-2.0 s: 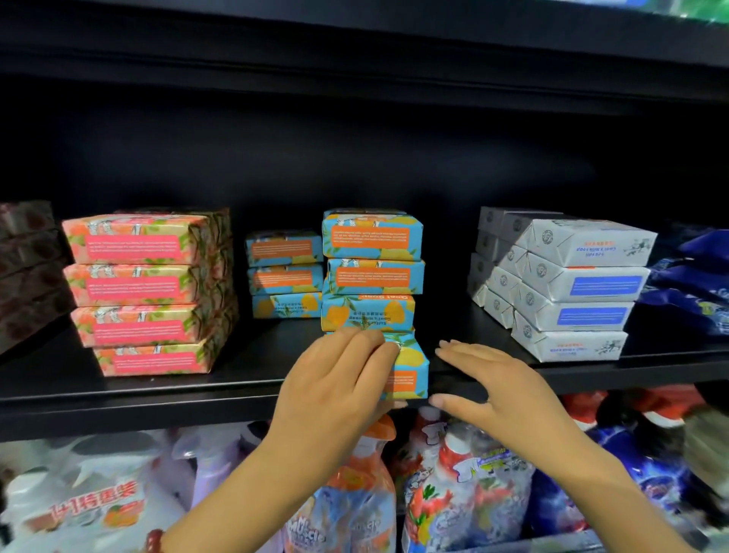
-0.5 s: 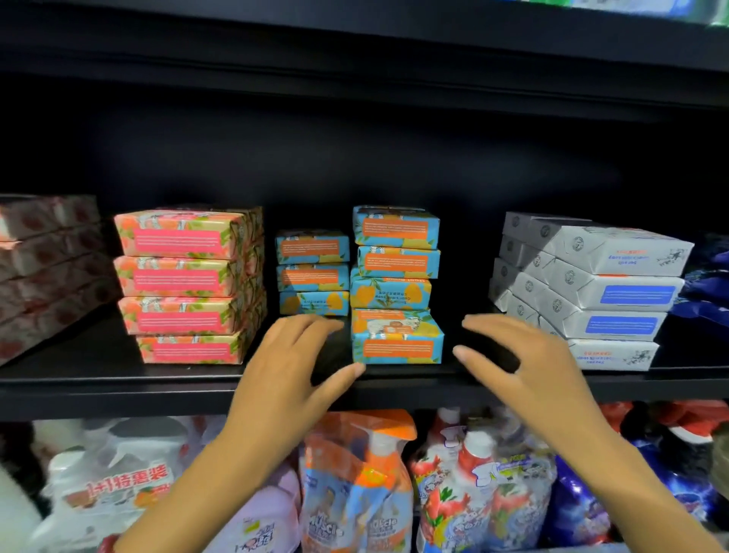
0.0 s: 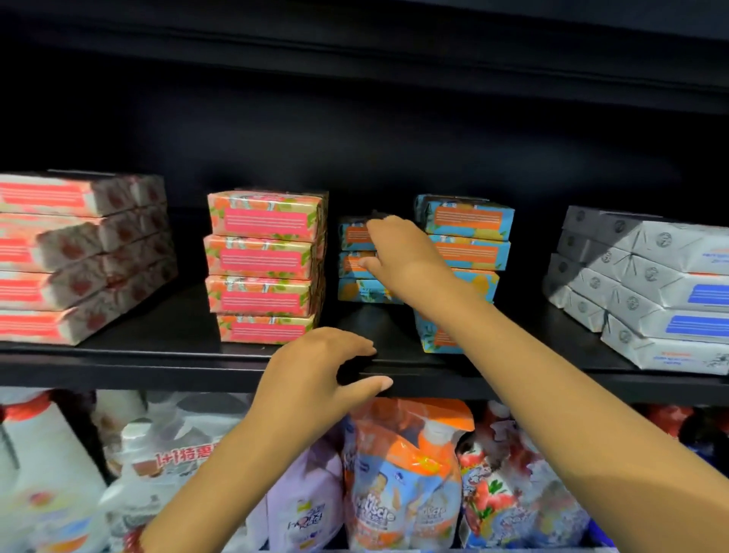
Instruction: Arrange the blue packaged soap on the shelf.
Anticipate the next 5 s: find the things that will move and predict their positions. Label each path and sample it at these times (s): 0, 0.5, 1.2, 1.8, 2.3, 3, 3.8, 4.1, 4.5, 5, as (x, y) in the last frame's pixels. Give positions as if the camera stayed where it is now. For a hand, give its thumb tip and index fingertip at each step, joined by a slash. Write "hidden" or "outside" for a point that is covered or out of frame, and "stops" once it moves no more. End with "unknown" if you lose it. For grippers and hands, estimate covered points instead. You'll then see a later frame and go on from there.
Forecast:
blue and orange soap bar: (360, 235) (360, 237) (412, 244) (560, 269) (547, 270) (458, 305) (481, 309) stops
blue and orange soap bar: (358, 265) (358, 265) (358, 265) (378, 264) (378, 264) (376, 255) (485, 267) stops
blue and orange soap bar: (367, 291) (367, 291) (367, 291) (367, 291) (367, 291) (367, 291) (367, 291) (367, 291) (367, 291) (387, 286)
left hand: (394, 376)/(381, 342) (392, 376)/(382, 338) (399, 367)/(386, 341) (379, 282)/(374, 254) (373, 277)/(375, 250) (391, 265)/(373, 238) (469, 296)/(477, 254) (494, 292)/(483, 256) (506, 271)/(491, 239) (392, 302)/(389, 280)
right hand: (359, 254)/(370, 233) (377, 247)/(368, 223) (410, 264)/(424, 224) (556, 291)/(570, 253) (547, 293)/(559, 252) (467, 321)/(467, 290) (522, 370)/(513, 329) (527, 381)/(506, 337) (527, 381)/(506, 337) (504, 383)/(506, 349)

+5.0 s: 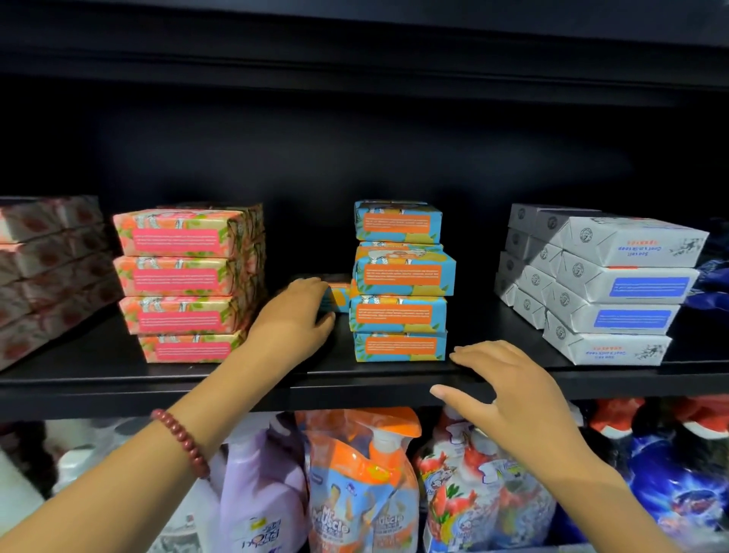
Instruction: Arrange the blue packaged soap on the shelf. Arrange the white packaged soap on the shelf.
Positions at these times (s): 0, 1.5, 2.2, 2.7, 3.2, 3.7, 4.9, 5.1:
blue and orange soap bar: (328, 294) (355, 245) (414, 238) (420, 235) (408, 236) stops
white Goat Soap bar: (633, 243) (633, 243) (633, 243) (633, 243) (633, 243) (641, 254) (687, 329) (702, 330)
left hand: (334, 311)/(333, 288) (386, 273)/(350, 213) (410, 256)/(396, 217) (417, 253)/(408, 213) (557, 359)/(532, 344) (558, 349)/(526, 360) (718, 377)/(645, 297) (697, 373)/(667, 282)
right hand: (431, 388)/(444, 352) (436, 388)/(446, 359) (432, 388)/(446, 363) (430, 387)/(442, 356) (659, 258)/(687, 216) (640, 284)/(660, 238) (684, 338)/(726, 306) (719, 381)/(707, 250)

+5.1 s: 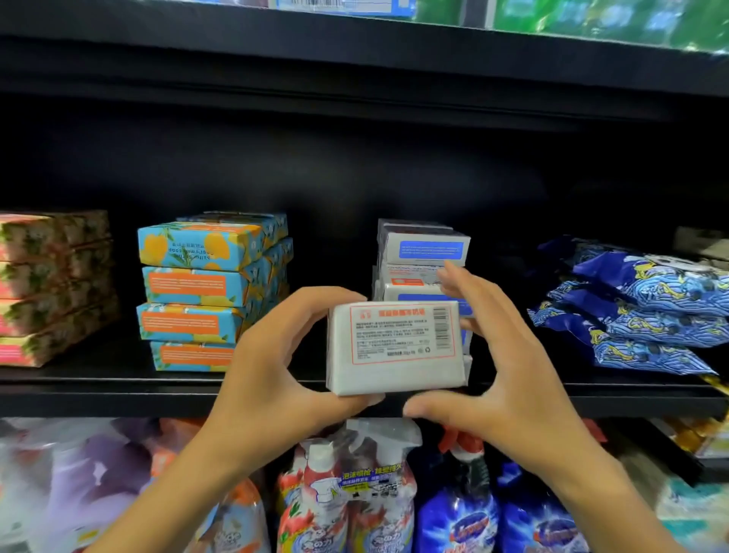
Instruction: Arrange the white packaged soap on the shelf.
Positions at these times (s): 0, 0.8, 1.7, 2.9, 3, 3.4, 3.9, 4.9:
white Goat Soap bar: (395, 347) (358, 354) (322, 338) (328, 337) stops
white Goat Soap bar: (417, 285) (417, 285) (417, 285) (379, 326) (372, 328) (379, 329) (355, 340) (327, 335)
left hand: (387, 391)/(370, 297) (353, 400)/(334, 321) (294, 369)/(307, 344) (348, 318)/(363, 330) (354, 331)/(360, 325) (355, 350)/(358, 300) (365, 387)/(362, 310) (338, 376)/(324, 314)
right hand: (395, 400)/(425, 267) (390, 375)/(394, 326) (381, 413)/(381, 394) (402, 326)/(404, 312) (388, 334)/(393, 319) (399, 353)/(392, 299) (397, 332)/(396, 319) (381, 348)/(397, 324)

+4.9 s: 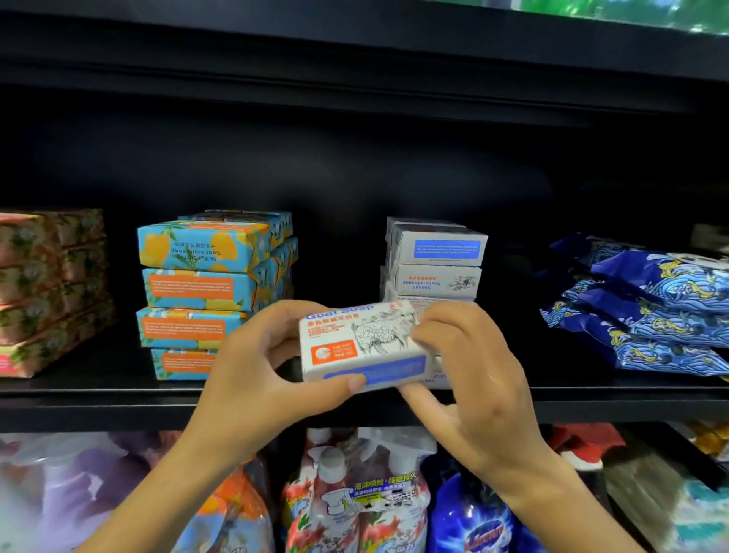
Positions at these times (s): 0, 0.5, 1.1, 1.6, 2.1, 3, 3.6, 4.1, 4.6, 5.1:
white Goat Soap bar: (364, 345) (335, 304) (340, 310) (336, 302) stops
white Goat Soap bar: (431, 306) (431, 306) (431, 306) (431, 306) (433, 335) (437, 359) (435, 335) (443, 346) (530, 328) (546, 350)
left hand: (363, 387)/(342, 318) (353, 325)/(302, 288) (333, 336)/(317, 308) (324, 334)/(328, 302) (353, 362)/(339, 381) (408, 364)/(394, 320) (424, 366)/(404, 290) (420, 366)/(408, 313) (418, 355)/(409, 326) (395, 373)/(383, 384)
right hand: (403, 354)/(423, 329) (399, 428)/(402, 402) (401, 433)/(404, 409) (403, 416)/(407, 396) (427, 373)/(437, 322) (460, 372)/(448, 297) (429, 383)/(469, 283) (451, 376)/(440, 320) (517, 361)/(540, 301) (537, 357)/(572, 343)

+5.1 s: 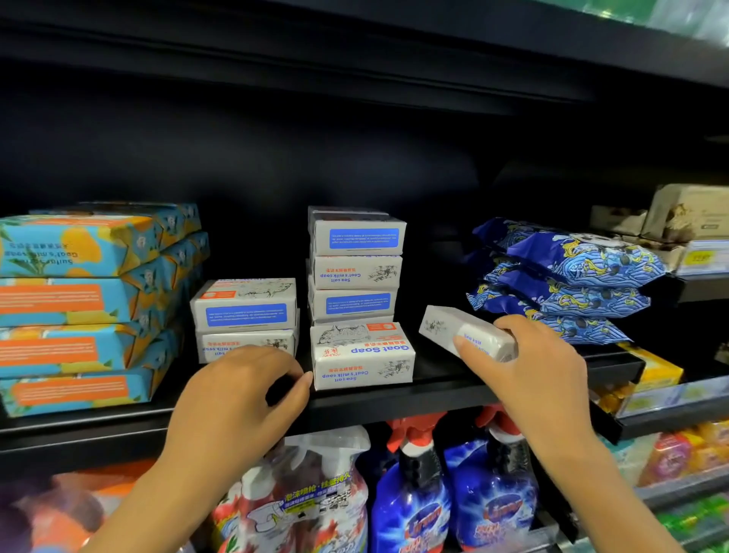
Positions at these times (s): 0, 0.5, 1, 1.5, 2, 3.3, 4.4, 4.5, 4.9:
white Goat Soap bar: (467, 334) (460, 333) (467, 325) (456, 329) (458, 334) (461, 342) (461, 342) (461, 342) (454, 350)
white Goat Soap bar: (362, 355) (362, 355) (362, 355) (362, 355) (362, 355) (356, 343) (482, 297) (485, 296) (494, 312)
left hand: (311, 376)/(302, 388) (312, 377)/(303, 387) (309, 376)/(301, 387) (311, 375)/(301, 384) (307, 375)/(297, 384) (330, 378)/(315, 314) (329, 380)/(320, 387) (351, 378)/(343, 378) (441, 314)/(401, 356)
right hand: (459, 342)/(492, 325) (450, 339)/(483, 331) (474, 305)/(498, 304) (467, 318)/(483, 326) (482, 315)/(491, 311) (377, 374)/(396, 264) (490, 292)/(524, 297) (490, 291)/(529, 300) (502, 300)/(504, 323)

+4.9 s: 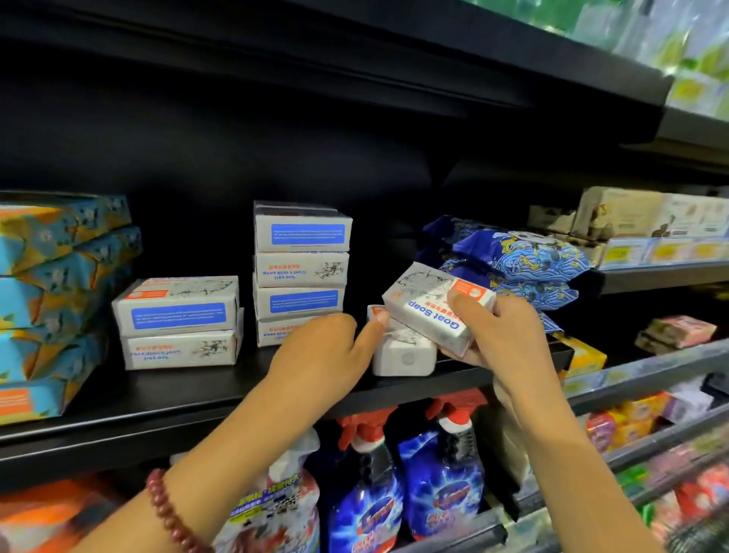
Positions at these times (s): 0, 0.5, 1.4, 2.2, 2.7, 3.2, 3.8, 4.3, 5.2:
white Goat Soap bar: (401, 345) (400, 348) outside hidden hidden outside outside outside outside
white Goat Soap bar: (439, 307) (456, 321) outside hidden hidden hidden outside outside outside
left hand: (387, 310)/(347, 353) (423, 332)/(384, 349) outside unknown
right hand: (445, 295)/(448, 317) (445, 325)/(470, 331) outside unknown

